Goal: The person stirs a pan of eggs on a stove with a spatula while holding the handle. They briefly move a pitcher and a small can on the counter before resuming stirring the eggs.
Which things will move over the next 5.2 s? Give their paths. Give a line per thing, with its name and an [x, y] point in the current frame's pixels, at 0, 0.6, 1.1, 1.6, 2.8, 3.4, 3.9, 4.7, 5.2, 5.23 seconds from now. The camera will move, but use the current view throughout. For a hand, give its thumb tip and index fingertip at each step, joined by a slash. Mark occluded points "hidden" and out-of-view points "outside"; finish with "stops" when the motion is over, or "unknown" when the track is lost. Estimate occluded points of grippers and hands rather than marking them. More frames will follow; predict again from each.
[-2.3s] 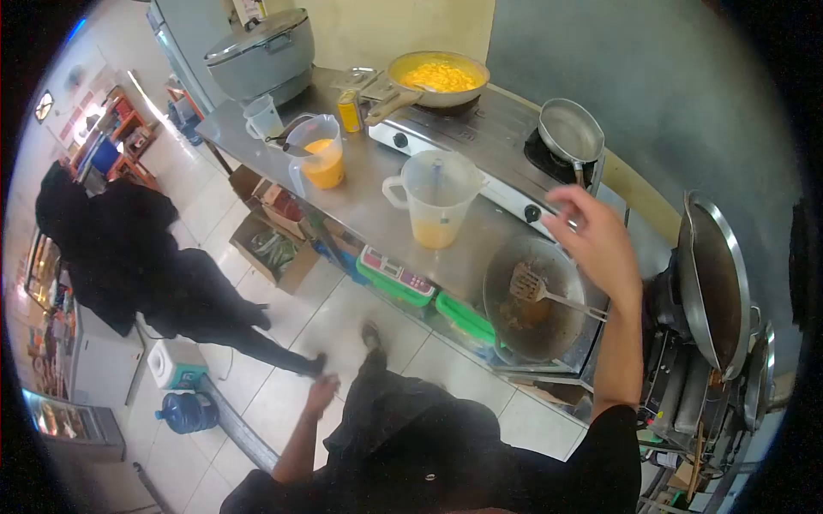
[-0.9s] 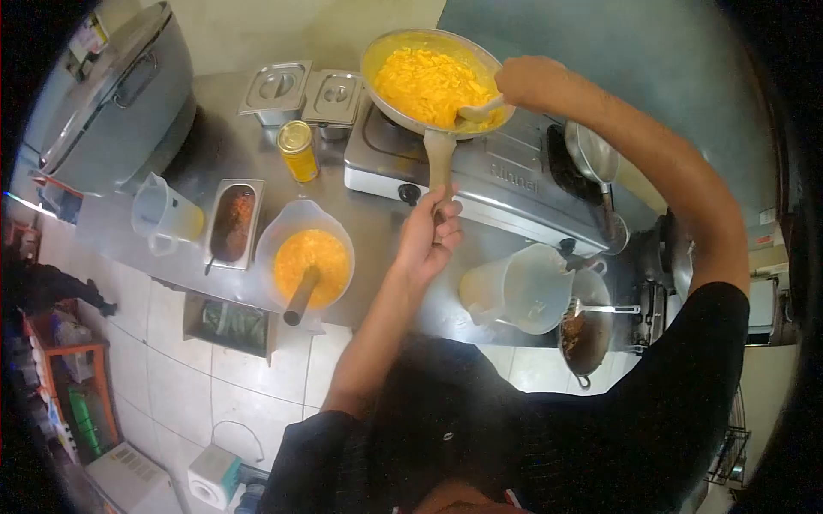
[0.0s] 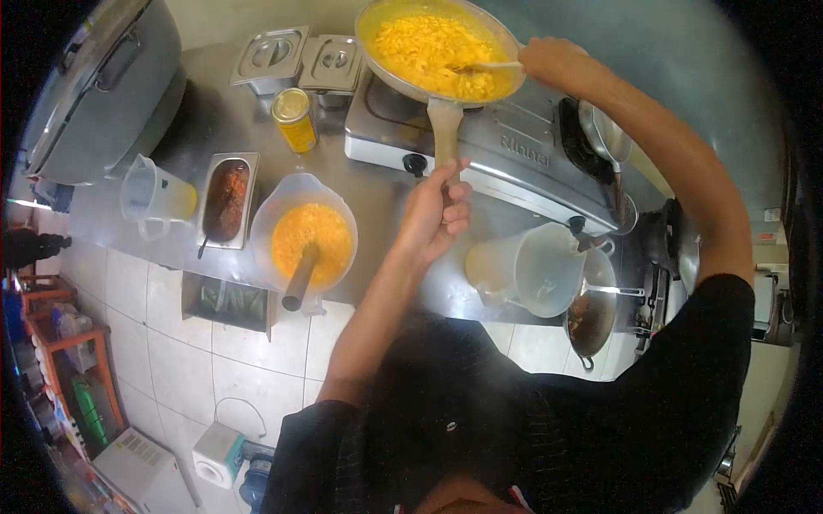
frying pan of scrambled eggs: [438, 53] [437, 59] [441, 54] [445, 41] [462, 31] [481, 26] [491, 26] [456, 33] [454, 38] [455, 40]
beige spatula: [489, 67] [478, 68] [472, 80] [452, 62] [524, 13] [475, 43] [477, 29] [482, 48] [484, 54] [488, 49]
left hand: [451, 164]/[467, 165] [449, 164]/[464, 167] [446, 156]/[463, 159] [449, 134]/[464, 140] [455, 137]/[470, 141] [465, 140]/[477, 143] [464, 138]/[475, 142] [451, 134]/[463, 139] stops
right hand: [527, 66]/[533, 66] [520, 69]/[521, 68] [517, 78]/[518, 76] [502, 67]/[502, 63] [542, 9]/[553, 10] [490, 48]/[495, 47] [483, 42]/[484, 42] [513, 55]/[513, 56] [517, 60]/[516, 61] [512, 52]/[512, 53]

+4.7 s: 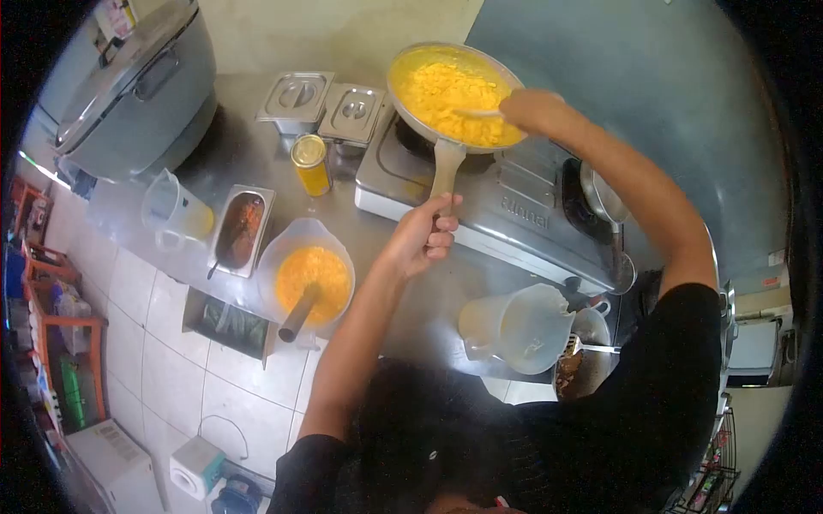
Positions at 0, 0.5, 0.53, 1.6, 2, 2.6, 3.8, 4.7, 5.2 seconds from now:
frying pan of scrambled eggs: [457, 102] [456, 105] [456, 107] [465, 101] [476, 100] [471, 103] [455, 92] [460, 95] [462, 97]
beige spatula: [482, 114] [486, 118] [490, 112] [469, 123] [514, 93] [513, 108] [480, 60] [513, 122] [446, 103]
right hand: [515, 119]/[516, 120] [519, 124]/[519, 124] [515, 115]/[516, 116] [513, 129]/[511, 126] [549, 84]/[557, 94] [524, 94]/[526, 87] [502, 63]/[509, 58] [544, 117]/[547, 110] [476, 111]/[478, 112]

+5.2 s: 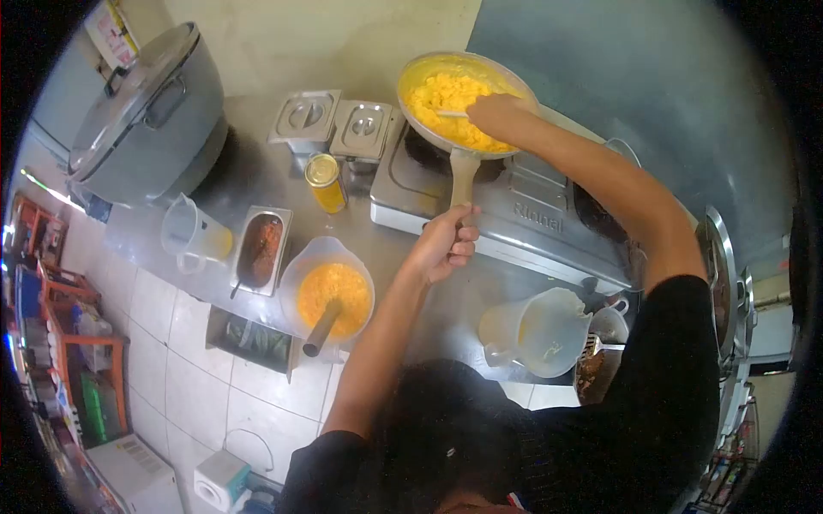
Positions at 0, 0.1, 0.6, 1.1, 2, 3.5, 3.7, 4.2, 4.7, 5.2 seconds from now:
beige spatula: [453, 114] [467, 132] [454, 124] [498, 88] [448, 97] [524, 96] [524, 82] [446, 97] [460, 102] [457, 109]
right hand: [483, 121]/[484, 121] [504, 136]/[505, 137] [483, 130]/[486, 129] [530, 95]/[546, 98] [472, 97]/[485, 93] [553, 101]/[567, 101] [545, 81]/[556, 84] [477, 102]/[485, 99] [493, 112]/[493, 111] [479, 101]/[486, 99]

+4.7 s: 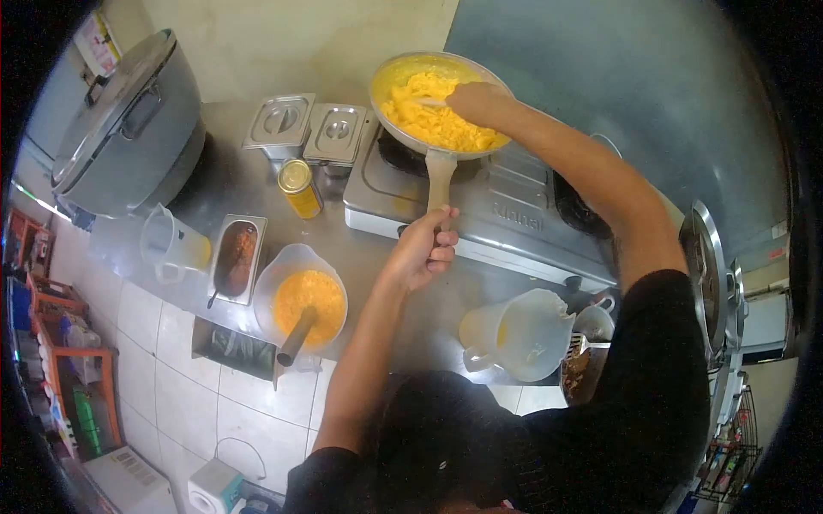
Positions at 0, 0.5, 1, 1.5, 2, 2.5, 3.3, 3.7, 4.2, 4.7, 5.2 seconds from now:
beige spatula: [433, 102] [429, 108] [482, 142] [476, 102] [447, 94] [434, 89] [481, 105] [407, 104] [430, 113] [478, 102] [482, 112]
right hand: [467, 110]/[468, 109] [452, 100]/[459, 97] [490, 143]/[500, 121] [507, 96]/[510, 92] [464, 98]/[465, 97] [452, 87]/[455, 89] [513, 103]/[527, 90] [432, 97]/[436, 92] [462, 111]/[463, 109] [489, 103]/[491, 102] [509, 116]/[508, 117]

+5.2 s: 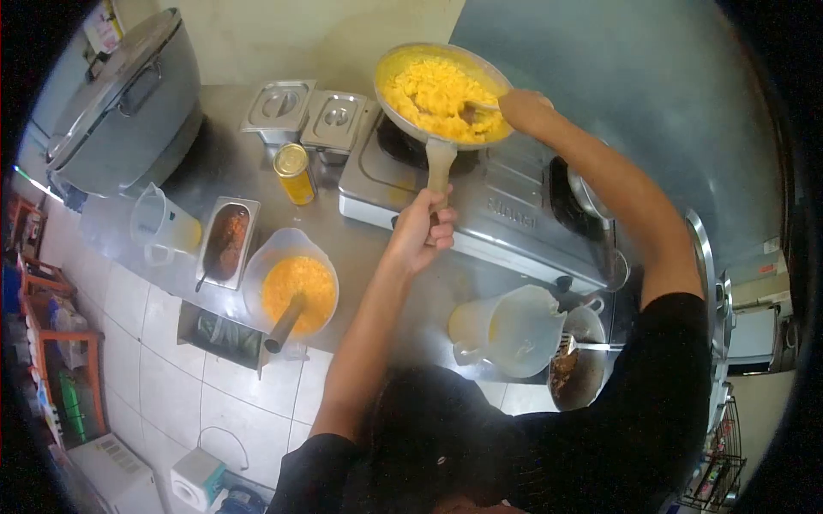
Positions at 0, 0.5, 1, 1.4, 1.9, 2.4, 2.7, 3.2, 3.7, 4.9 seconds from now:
beige spatula: [484, 107] [473, 100] [432, 100] [445, 76] [440, 99] [448, 119] [460, 108] [430, 84] [454, 88] [490, 115]
left hand: [440, 195]/[452, 190] [438, 192]/[449, 190] [441, 194]/[450, 189] [435, 194]/[444, 193] [425, 211]/[433, 200] [433, 212]/[435, 189] [440, 204]/[446, 188] [443, 200]/[451, 185] [433, 207]/[444, 200] [335, 375]/[321, 368]
right hand: [510, 113]/[509, 114] [511, 101]/[512, 103] [471, 106]/[470, 106] [478, 71]/[482, 70] [470, 82]/[472, 77] [470, 105]/[473, 95] [493, 95]/[494, 92] [453, 101]/[452, 101] [473, 96]/[479, 92] [511, 107]/[524, 108]

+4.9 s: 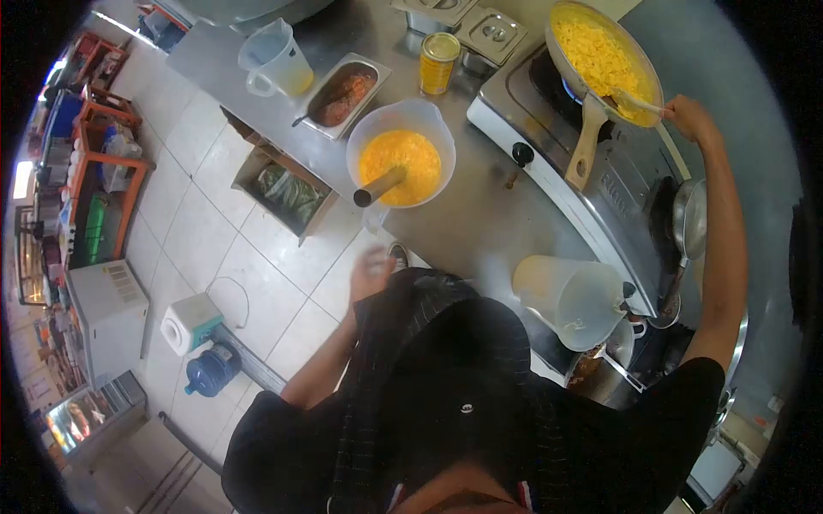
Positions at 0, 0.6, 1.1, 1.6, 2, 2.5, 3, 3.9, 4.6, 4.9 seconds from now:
beige spatula: [640, 104] [658, 105] [636, 110] [616, 50] [631, 94] [601, 72] [576, 6] [589, 32] [616, 50] [606, 69]
plastic pitcher of beaten eggs with whisk: [401, 157] [400, 140] [399, 129] stops
left hand: [395, 263]/[382, 252] [389, 194]/[375, 186] [529, 168]/[528, 171] [596, 151]/[592, 160] [588, 148]/[584, 158] [588, 145]/[589, 151] [582, 145]/[578, 155] [581, 142]/[584, 151] stops
right hand: [662, 109]/[671, 117] [685, 118]/[695, 126] [663, 122]/[666, 126] [640, 65]/[639, 66] [661, 114]/[660, 116] [636, 93]/[637, 95] [603, 2]/[618, 2] [619, 48]/[625, 37] [635, 67]/[638, 68] [640, 95]/[643, 88]

